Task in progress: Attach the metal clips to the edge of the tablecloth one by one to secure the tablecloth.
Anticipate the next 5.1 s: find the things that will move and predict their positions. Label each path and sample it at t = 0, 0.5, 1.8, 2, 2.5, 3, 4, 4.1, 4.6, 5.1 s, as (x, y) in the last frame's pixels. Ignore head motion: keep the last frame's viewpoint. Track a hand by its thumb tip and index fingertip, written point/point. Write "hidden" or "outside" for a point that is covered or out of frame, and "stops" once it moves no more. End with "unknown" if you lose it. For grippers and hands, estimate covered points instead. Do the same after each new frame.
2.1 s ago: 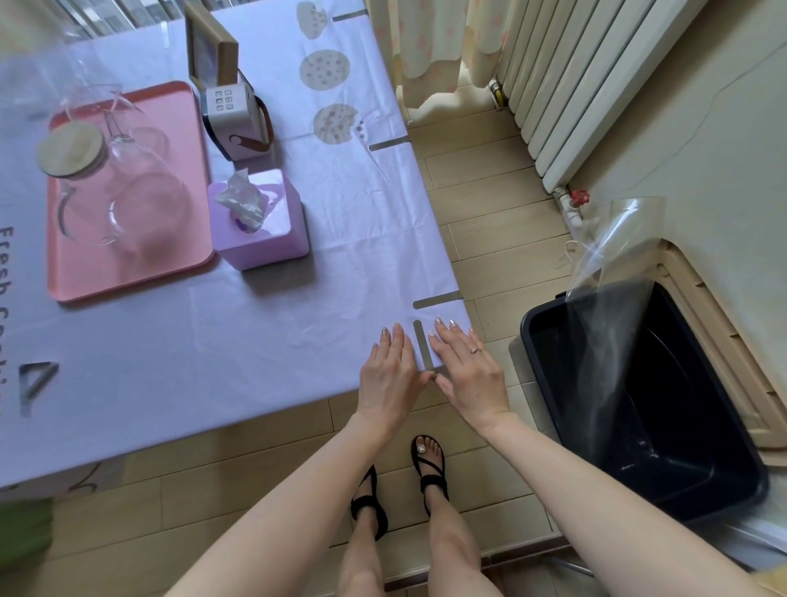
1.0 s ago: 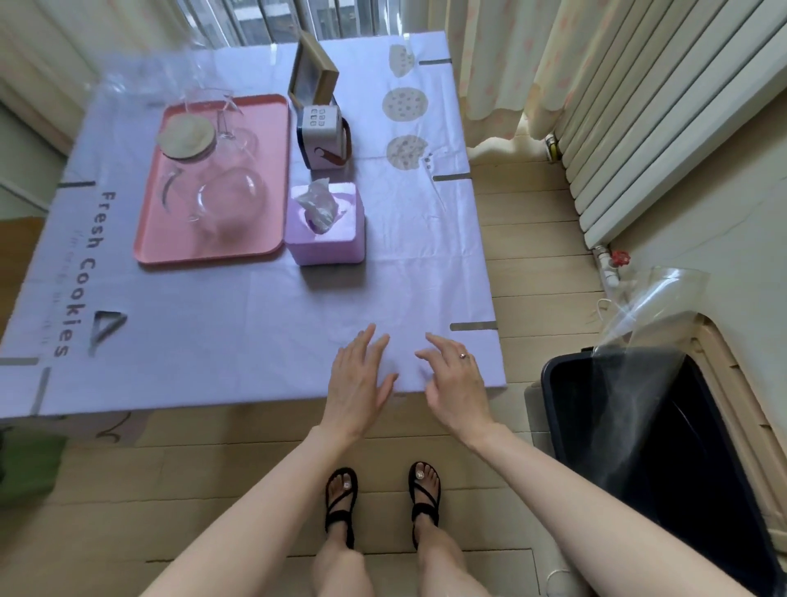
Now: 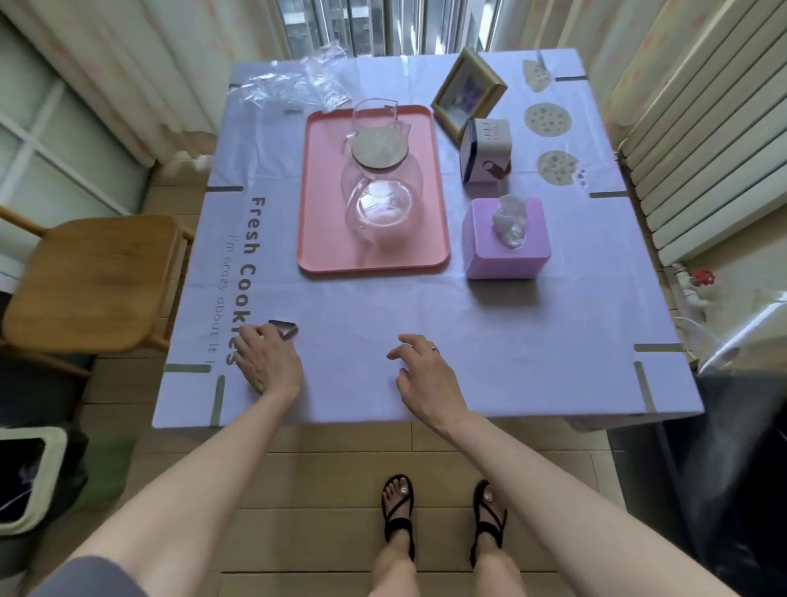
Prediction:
metal tablecloth clip: (282, 329) (390, 351) (420, 416) (418, 422) (420, 427) (423, 433) (422, 416) stops
left hand: (284, 343)/(270, 340) (379, 364)/(380, 364) (430, 440)/(415, 429) (426, 446)/(411, 434) (424, 457)/(419, 444) (426, 464)/(422, 452) (425, 432)/(418, 428) (427, 430)/(410, 420) (429, 456)/(396, 388) (421, 455)/(404, 393)
right hand: (409, 368)/(393, 353) (396, 362)/(393, 362) (421, 436)/(419, 441) (418, 435)/(415, 445) (422, 439)/(416, 447) (426, 446)/(422, 454) (427, 435)/(421, 434) (430, 437)/(426, 435) (452, 454)/(448, 410) (427, 455)/(435, 386)

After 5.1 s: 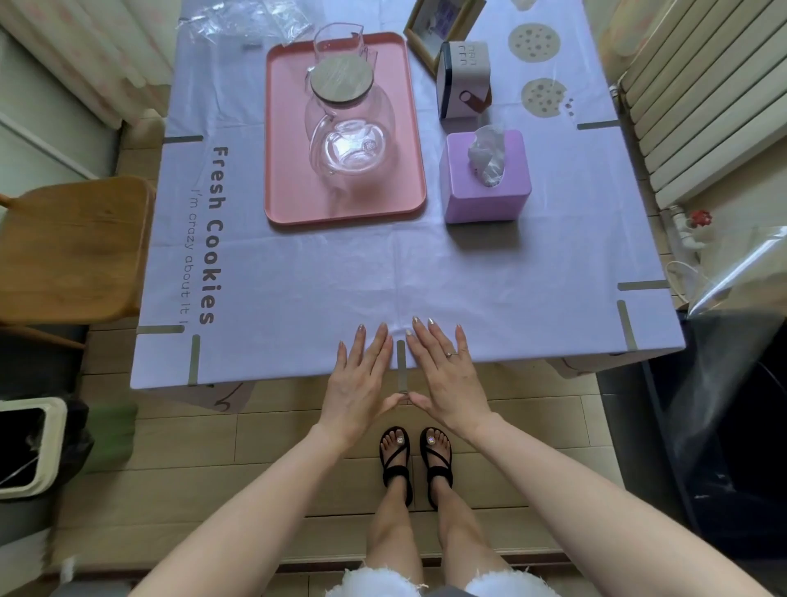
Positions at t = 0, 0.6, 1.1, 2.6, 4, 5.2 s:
metal tablecloth clip: (402, 367) (400, 346) stops
left hand: (402, 403)/(384, 344) (396, 386)/(383, 346) (396, 390)/(382, 351) (562, 375)/(577, 333) (388, 375)/(387, 316) (363, 377)/(372, 341)
right hand: (409, 403)/(414, 335) (413, 382)/(413, 339) (415, 384)/(412, 340) (628, 367)/(635, 330) (417, 364)/(407, 312) (405, 362)/(402, 319)

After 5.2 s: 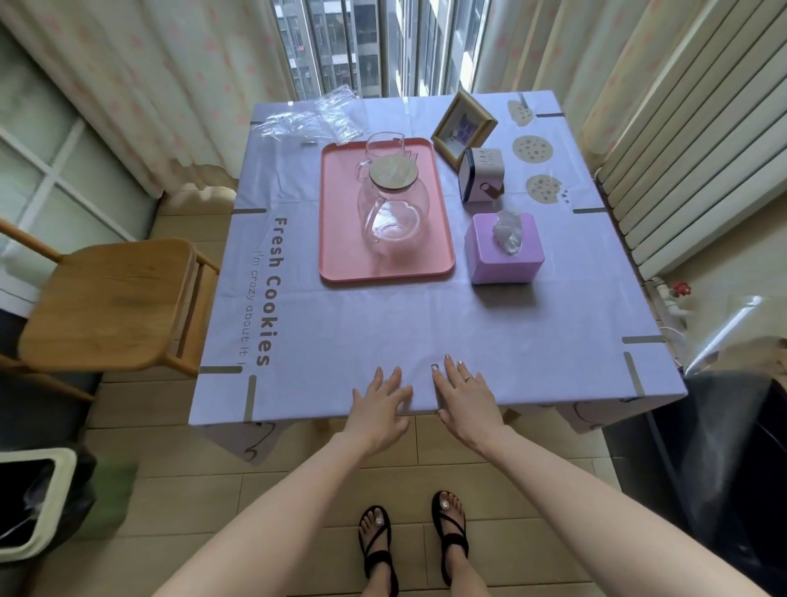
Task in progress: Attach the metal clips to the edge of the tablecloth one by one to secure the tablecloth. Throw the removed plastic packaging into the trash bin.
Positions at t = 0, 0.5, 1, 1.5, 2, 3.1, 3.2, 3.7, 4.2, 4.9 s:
clear plastic packaging: (314, 119) (314, 119) (314, 119) (314, 119) (314, 119) (285, 115) (281, 117) (236, 152) (146, 183) (29, 246)
left hand: (405, 416)/(411, 384) (298, 384)/(294, 357) (253, 311)/(253, 300) (251, 187)/(255, 175) (271, 133)/(272, 111) (255, 162)/(259, 153) (256, 163)/(261, 150) (212, 161)/(226, 156) (145, 184)/(137, 173) (15, 241)/outside
right hand: (441, 404)/(437, 364) (354, 386)/(348, 364) (285, 316)/(279, 296) (271, 205)/(273, 192) (307, 148)/(308, 140) (278, 158)/(269, 137) (267, 152)/(263, 152) (221, 155)/(220, 154) (137, 184)/(160, 152) (50, 225)/(62, 233)

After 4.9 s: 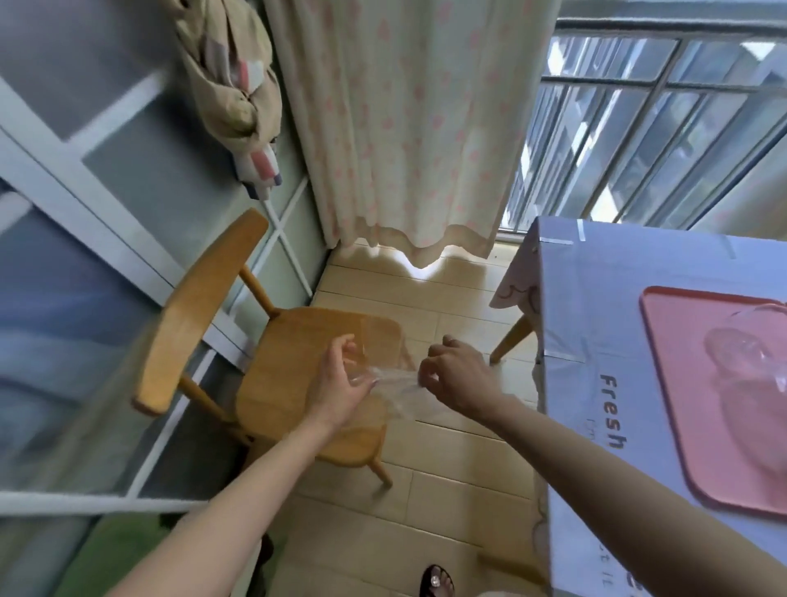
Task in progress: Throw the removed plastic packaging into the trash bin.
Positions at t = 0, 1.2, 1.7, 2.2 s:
clear plastic packaging: (396, 391) (156, 549) (164, 575) (198, 571)
left hand: (380, 381)/(358, 340) outside/(142, 594) outside outside/(181, 577)
right hand: (418, 370)/(418, 375) (168, 567)/(153, 564) (197, 572)/(183, 554) (227, 583)/(222, 570)

